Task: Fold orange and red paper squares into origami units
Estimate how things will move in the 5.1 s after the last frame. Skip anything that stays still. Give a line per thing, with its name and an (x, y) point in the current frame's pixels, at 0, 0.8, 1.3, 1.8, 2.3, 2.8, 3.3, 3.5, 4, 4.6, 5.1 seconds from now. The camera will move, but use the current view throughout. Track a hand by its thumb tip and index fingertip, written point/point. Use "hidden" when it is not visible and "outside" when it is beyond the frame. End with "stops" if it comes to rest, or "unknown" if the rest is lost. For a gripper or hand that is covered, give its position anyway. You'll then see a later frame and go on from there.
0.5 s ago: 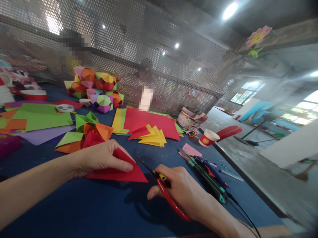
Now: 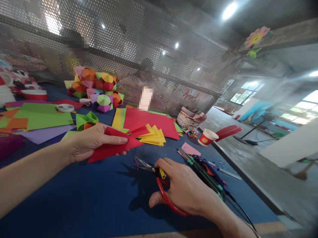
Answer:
red creased paper square: (113, 145) (112, 147) (110, 145) (108, 142) (108, 141) (115, 145) (124, 160) (124, 160) (126, 156) (128, 156) (133, 172)
red and yellow handled scissors: (161, 179) (181, 158) stops
left hand: (131, 141)/(128, 143) (131, 145)/(127, 146) (131, 142)/(127, 143) (128, 138)/(124, 139) (129, 137)/(124, 138) (132, 129)/(129, 141) (133, 134)/(139, 154) (129, 131)/(141, 156) (131, 135)/(140, 151) (124, 131)/(135, 141) (138, 160)/(138, 156)
right hand: (144, 206)/(155, 175) (136, 172)/(138, 164) (131, 172)/(129, 176) (136, 162)/(139, 165) (132, 170)/(131, 171) (127, 168)/(120, 167) (133, 157)/(130, 144) (135, 156)/(131, 147) (141, 151)/(139, 152) (150, 156)/(138, 166) (153, 179)/(143, 180)

